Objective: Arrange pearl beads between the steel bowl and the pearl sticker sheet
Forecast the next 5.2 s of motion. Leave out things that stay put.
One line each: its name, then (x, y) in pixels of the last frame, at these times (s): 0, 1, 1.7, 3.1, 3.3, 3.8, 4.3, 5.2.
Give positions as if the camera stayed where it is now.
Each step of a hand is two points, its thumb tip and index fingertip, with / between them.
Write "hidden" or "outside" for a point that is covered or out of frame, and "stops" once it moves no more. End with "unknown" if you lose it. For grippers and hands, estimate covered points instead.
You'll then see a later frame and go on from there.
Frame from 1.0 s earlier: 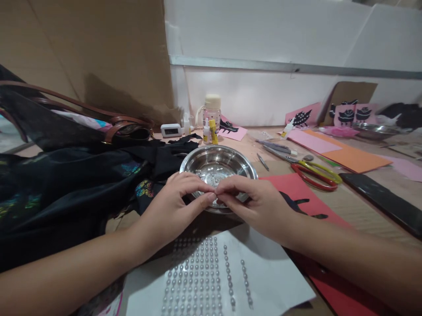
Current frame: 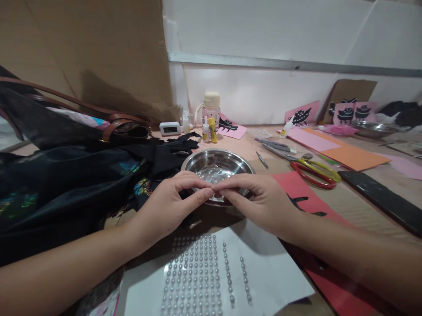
left hand: (213, 190)/(214, 194) (214, 194)/(216, 197) (216, 195)/(217, 198) (212, 196)/(215, 200) (212, 195)/(214, 202) (210, 196)/(213, 203) (209, 195)/(214, 203) (216, 199)/(218, 203)
right hand: (222, 191)/(211, 192) (222, 192)/(217, 190) stops

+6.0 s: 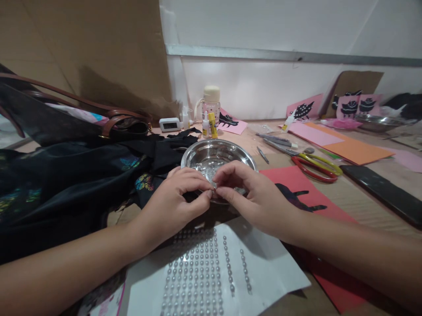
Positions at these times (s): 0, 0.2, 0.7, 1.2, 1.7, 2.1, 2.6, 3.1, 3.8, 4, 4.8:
pearl sticker sheet: (213, 269) (213, 269) (213, 269) (213, 269) (213, 269) (213, 269) (213, 269) (213, 269) (202, 271) stops
left hand: (209, 192)/(215, 198) (209, 192)/(215, 198) (216, 195)/(219, 195) (211, 194)/(219, 197) (211, 194)/(216, 198) (209, 193)/(217, 198) (209, 188)/(219, 192) (207, 184)/(217, 178) (211, 226)/(223, 234) stops
right hand: (219, 190)/(217, 185) (218, 192)/(216, 187) (221, 190)/(217, 185) (222, 187)/(216, 184) (217, 193)/(214, 187) (220, 191)/(214, 187) (227, 184)/(219, 187) (232, 180)/(223, 180) (246, 224)/(242, 242) (242, 224)/(237, 234) (241, 235)/(236, 245)

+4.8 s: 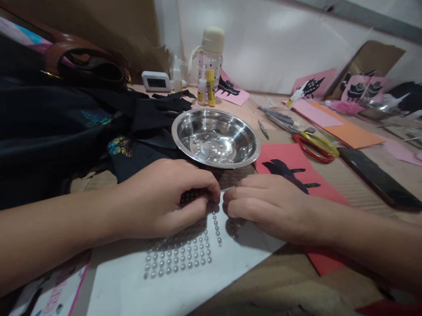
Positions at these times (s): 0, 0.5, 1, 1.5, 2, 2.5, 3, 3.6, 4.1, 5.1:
small pearl bead: hidden hidden (230, 210) (235, 179) (217, 154) (216, 158) (217, 161) (218, 169) (218, 167) (214, 173)
left hand: (206, 198)/(216, 205) (205, 200)/(217, 205) (206, 198)/(218, 204) (208, 180)/(226, 188) (201, 160)/(213, 167) (219, 164)/(221, 169) (220, 166)/(220, 174) (222, 175)/(220, 178) (218, 172)/(217, 179) (212, 177)/(216, 185)
right hand: (238, 210)/(229, 220) (238, 207)/(232, 217) (240, 204)/(233, 216) (250, 188)/(249, 183) (218, 150)/(218, 154) (225, 166)/(210, 163) (221, 169)/(216, 160) (219, 173)/(220, 173) (229, 158)/(222, 165) (216, 172)/(218, 169)

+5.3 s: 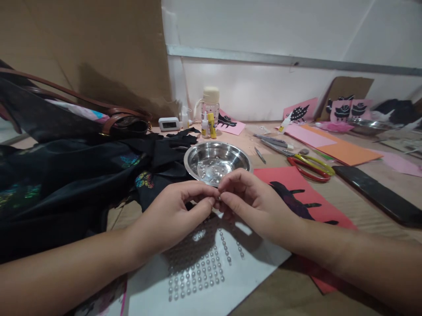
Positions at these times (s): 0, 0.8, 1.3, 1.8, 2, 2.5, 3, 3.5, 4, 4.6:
left hand: (214, 202)/(225, 205) (219, 201)/(220, 208) (215, 203)/(218, 210) (221, 201)/(223, 207) (220, 201)/(223, 208) (217, 201)/(220, 211) (213, 201)/(222, 211) (219, 202)/(224, 211) (213, 203)/(220, 211) (214, 204)/(216, 214)

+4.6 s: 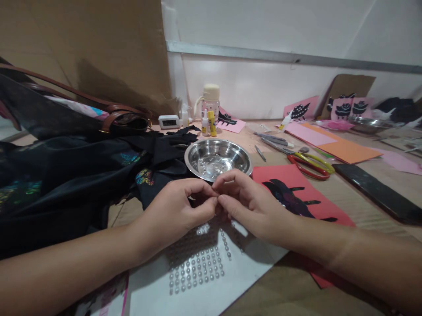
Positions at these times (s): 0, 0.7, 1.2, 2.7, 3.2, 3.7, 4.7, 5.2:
small pearl bead: (218, 197) (220, 194) (222, 193) (221, 193) (219, 196) (217, 200) (220, 182) hidden
left hand: (214, 201)/(216, 211) (216, 200)/(222, 210) (221, 198)/(224, 209) (221, 196)/(223, 210) (214, 198)/(218, 212) (213, 200)/(212, 210) (222, 190)/(224, 185) (219, 214)/(224, 204)
right hand: (219, 198)/(215, 192) (223, 193)/(218, 190) (224, 191)/(218, 189) (222, 192)/(216, 188) (220, 197)/(215, 190) (219, 205)/(213, 191) (226, 183)/(222, 185) (233, 204)/(232, 211)

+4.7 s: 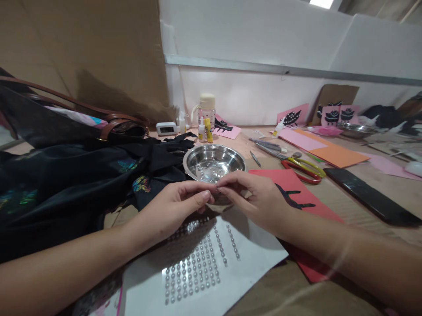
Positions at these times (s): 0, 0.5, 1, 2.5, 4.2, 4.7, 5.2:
left hand: (217, 196)/(220, 191) (214, 220)/(220, 210) (210, 221)/(218, 215) (209, 222)/(218, 216) (216, 210)/(222, 205) (212, 191)/(186, 208) (212, 226)/(212, 219)
right hand: (221, 189)/(218, 191) (228, 210)/(227, 216) (229, 221)/(225, 223) (232, 221)/(227, 223) unknown

